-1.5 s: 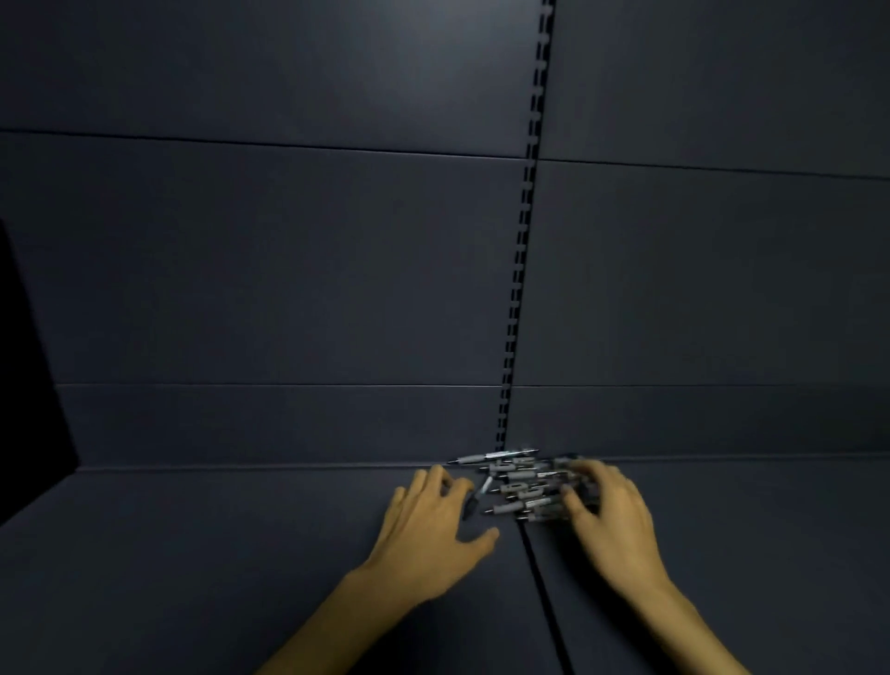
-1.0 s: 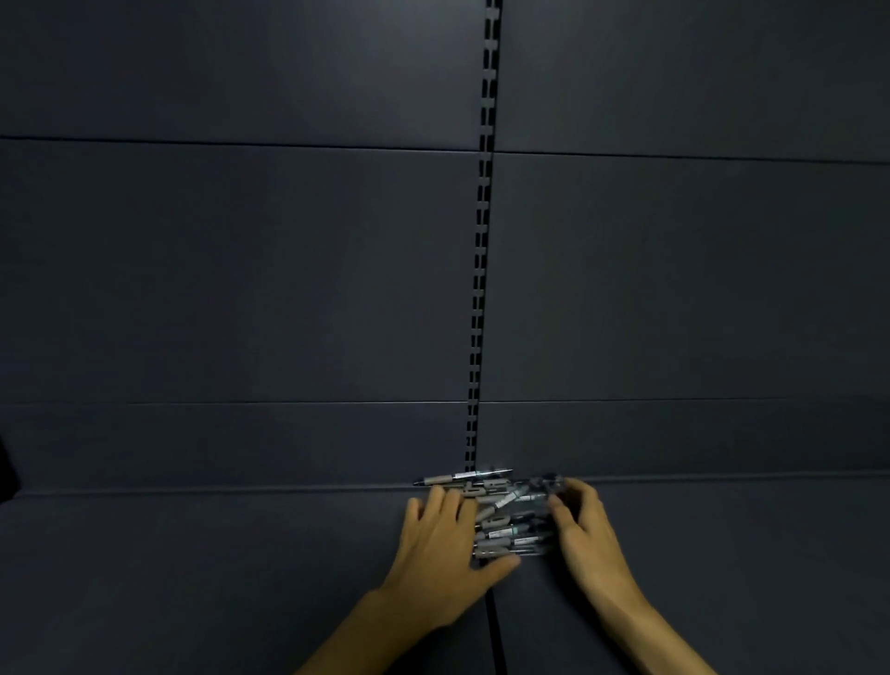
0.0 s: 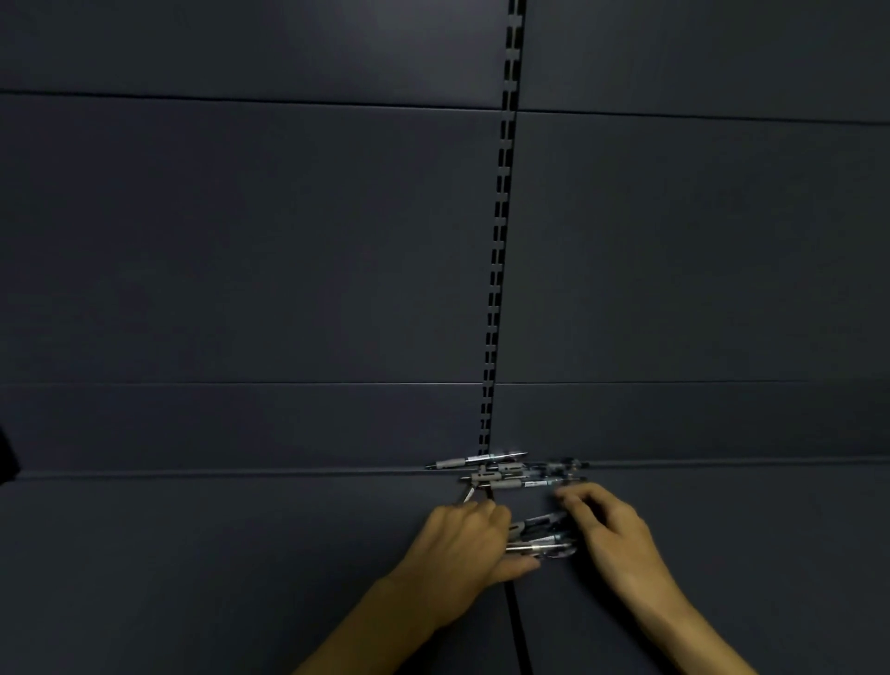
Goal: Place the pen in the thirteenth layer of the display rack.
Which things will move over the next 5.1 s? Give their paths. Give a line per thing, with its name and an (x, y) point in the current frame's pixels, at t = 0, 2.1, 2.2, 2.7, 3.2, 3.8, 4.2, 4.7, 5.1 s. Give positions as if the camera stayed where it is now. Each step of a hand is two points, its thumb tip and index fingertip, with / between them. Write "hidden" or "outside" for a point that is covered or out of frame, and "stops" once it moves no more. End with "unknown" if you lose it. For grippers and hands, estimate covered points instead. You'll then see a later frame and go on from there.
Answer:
bunch of grey gel pens: (537, 537) (470, 456) (472, 456) (383, 466) (181, 510) outside outside outside outside
grey gel pen: hidden hidden hidden hidden (175, 517) outside outside outside outside
left hand: (540, 559)/(497, 539) (479, 483)/(495, 477) (484, 476)/(498, 466) (387, 489)/(375, 502) (161, 556)/(158, 541) outside outside outside outside
right hand: (565, 496)/(551, 501) (441, 475)/(465, 401) (441, 472)/(480, 403) (363, 490)/(370, 513) (157, 518)/(145, 541) outside outside outside outside

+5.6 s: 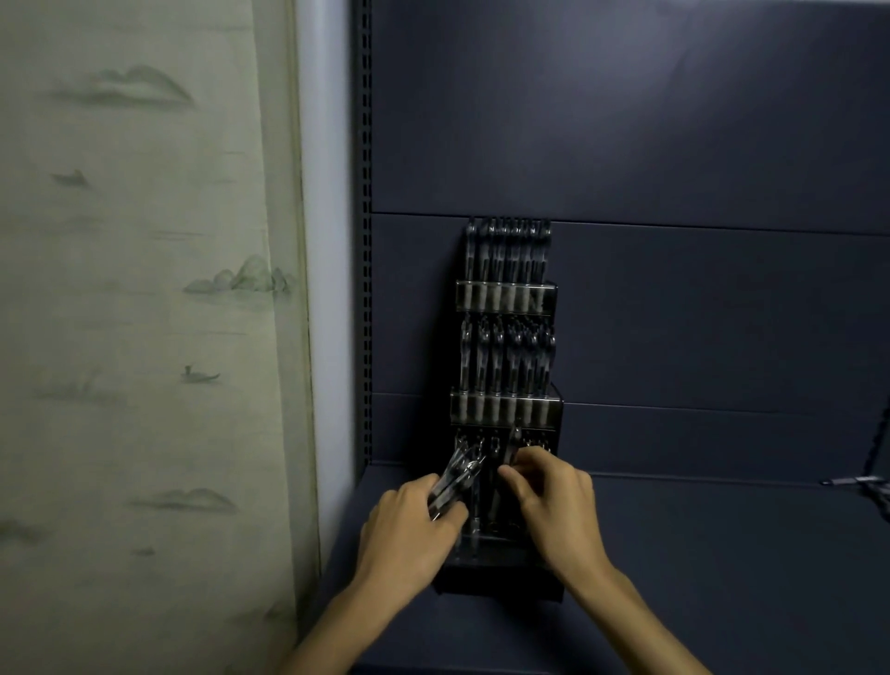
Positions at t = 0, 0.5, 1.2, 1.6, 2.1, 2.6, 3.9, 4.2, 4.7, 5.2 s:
bunch of grey gel pens: (453, 477) (448, 484) (475, 495) (477, 499) (461, 499) (458, 502) (468, 496) (463, 498) (467, 498) (475, 500)
grey gel pen: (505, 468) (495, 496) hidden hidden hidden hidden hidden hidden hidden hidden
grey gel pen: hidden hidden (507, 492) (525, 485) (526, 464) (513, 493) hidden hidden hidden hidden
grey gel pen: hidden hidden hidden hidden hidden hidden (565, 460) (544, 465) (529, 491) (532, 496)
left hand: (458, 500)/(445, 517) (457, 507)/(439, 523) (498, 522)/(489, 525) (501, 530)/(488, 523) (465, 529)/(454, 542) (467, 534)/(456, 541) (473, 527)/(461, 530) (469, 531)/(457, 535) (473, 527)/(461, 532) (479, 535)/(467, 538)
right hand: (502, 465)/(508, 468) (491, 497)/(497, 493) (497, 499)/(500, 511) (522, 486)/(522, 486) (527, 467)/(532, 449) (511, 500)/(512, 493) (565, 461)/(563, 460) (543, 459)/(541, 453) (525, 487)/(531, 489) (545, 501)/(542, 500)

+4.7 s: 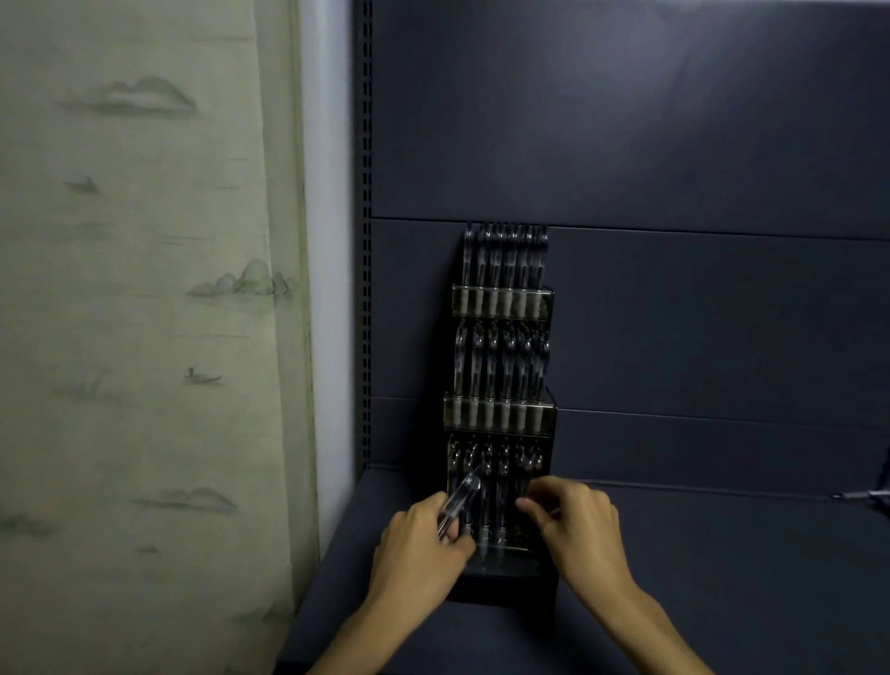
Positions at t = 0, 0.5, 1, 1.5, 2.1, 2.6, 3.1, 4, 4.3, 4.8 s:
bunch of grey gel pens: (458, 504) (465, 506) (478, 504) (469, 513) (456, 508) (462, 511) hidden hidden hidden hidden
grey gel pen: hidden hidden (501, 507) (577, 464) (541, 494) (539, 503) hidden hidden hidden hidden
grey gel pen: hidden hidden hidden hidden hidden hidden (466, 514) (461, 479) (458, 478) (453, 505)
left hand: (463, 534)/(450, 538) (469, 542)/(455, 545) (491, 537)/(484, 546) (473, 541)/(453, 555) (459, 534)/(442, 550) (462, 537)/(446, 553) (475, 534)/(473, 539) (416, 525)/(404, 529) (421, 528)/(408, 533) (424, 536)/(411, 539)
right hand: (517, 495)/(524, 496) (536, 509)/(533, 508) (491, 526)/(490, 537) (574, 468)/(577, 461) (536, 508)/(538, 509) (539, 521)/(540, 509) (443, 539)/(447, 534) (456, 487)/(461, 478) (453, 486)/(456, 479) (448, 513)/(454, 511)

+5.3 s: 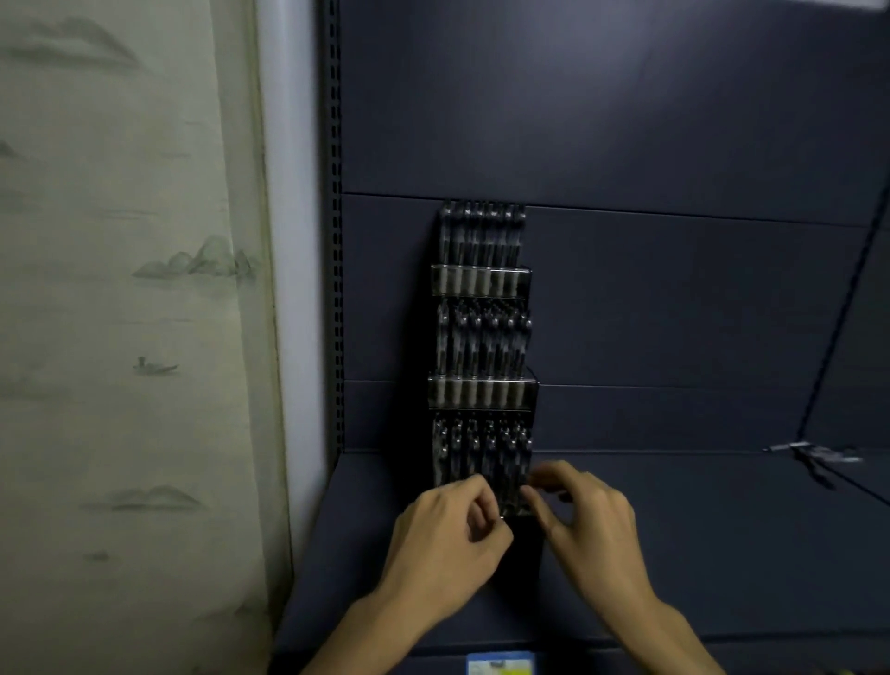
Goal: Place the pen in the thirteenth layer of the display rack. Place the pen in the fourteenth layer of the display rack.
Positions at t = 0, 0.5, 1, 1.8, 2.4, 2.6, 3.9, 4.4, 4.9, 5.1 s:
bunch of grey gel pens: (816, 455) (816, 455) (816, 455) (816, 455) (816, 455) (816, 455) (846, 457) (859, 429) (828, 450) (801, 428)
left hand: (504, 524)/(492, 517) (701, 522)/(689, 493) (752, 489)/(735, 458) outside/(880, 435) (866, 468)/(781, 431) (863, 471)/(779, 436) (877, 465)/(848, 459) (879, 433)/outside (864, 447)/(867, 444) (843, 430)/(845, 428)
right hand: (521, 496)/(528, 484) (712, 526)/(708, 507) (762, 504)/(749, 485) outside/(889, 455) (854, 436)/(855, 440) (841, 440)/(837, 441) (880, 466)/(859, 427) (889, 378)/(874, 383) (841, 409)/(823, 415) (871, 393)/(849, 372)

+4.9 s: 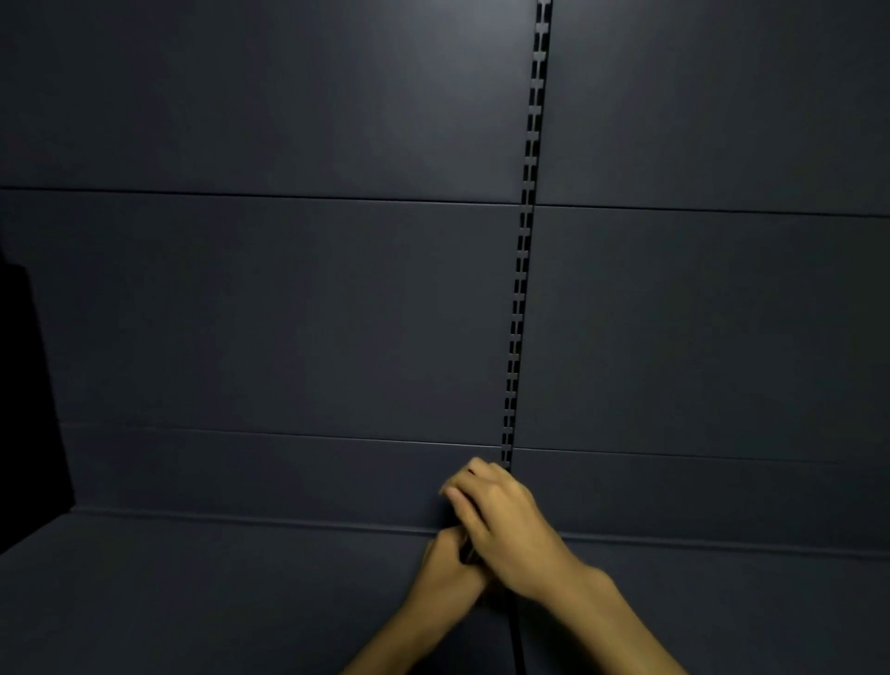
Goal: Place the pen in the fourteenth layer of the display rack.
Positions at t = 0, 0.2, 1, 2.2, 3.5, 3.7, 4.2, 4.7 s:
bunch of grey gel pens: (469, 546) (461, 505) (208, 532) outside outside outside outside outside
left hand: (503, 548)/(506, 543) (486, 517)/(490, 513) (207, 587)/(199, 590) outside outside outside outside outside
right hand: (449, 485)/(440, 492) (466, 466)/(465, 427) (195, 552)/(192, 574) outside outside outside outside outside

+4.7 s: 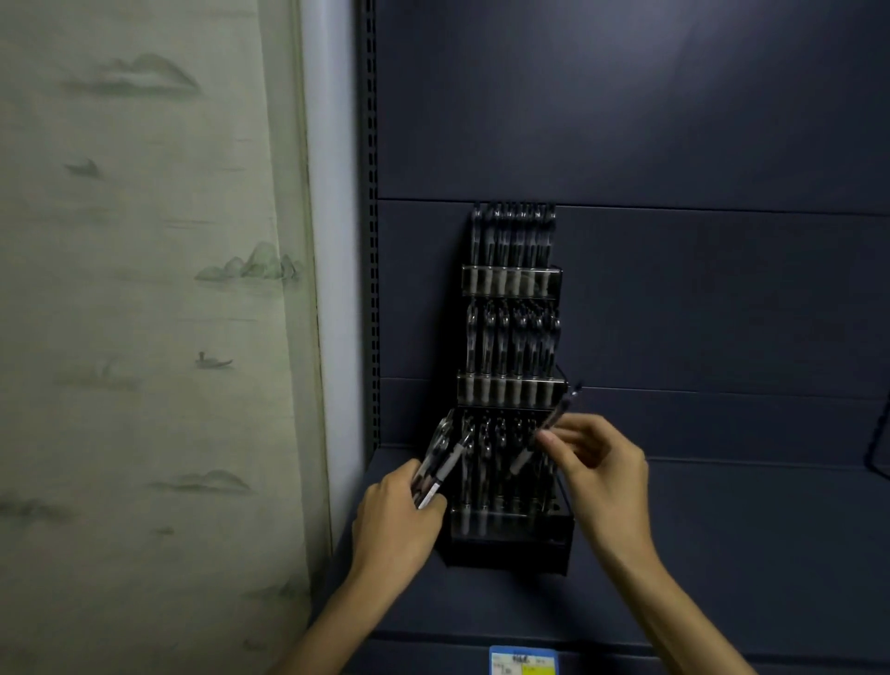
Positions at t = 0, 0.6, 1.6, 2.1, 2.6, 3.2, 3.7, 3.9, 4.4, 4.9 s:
bunch of grey gel pens: (438, 462) (438, 466) (460, 487) (474, 478) (453, 479) (454, 482) (460, 487) (465, 489) (487, 514) (472, 503)
grey gel pen: (545, 430) (512, 452) hidden hidden hidden hidden hidden hidden hidden hidden
grey gel pen: hidden hidden hidden (484, 481) (549, 441) (532, 447) (524, 482) hidden hidden hidden
grey gel pen: hidden hidden hidden hidden hidden hidden hidden hidden (509, 486) (582, 437)
left hand: (428, 495)/(421, 504) (428, 498)/(420, 508) (454, 506)/(443, 519) (478, 507)/(466, 505) (450, 512)/(435, 525) (448, 513)/(431, 526) (454, 513)/(440, 527) (461, 515)/(446, 527) (493, 513)/(492, 492) (466, 510)/(446, 539)
right hand: (543, 436)/(549, 427) (510, 461)/(511, 451) (479, 472)/(481, 485) (465, 498)/(481, 508) (543, 445)/(548, 433) (527, 452)/(523, 446) (520, 488)/(524, 487) (518, 492)/(520, 485) (491, 474)/(505, 504) (587, 423)/(596, 413)

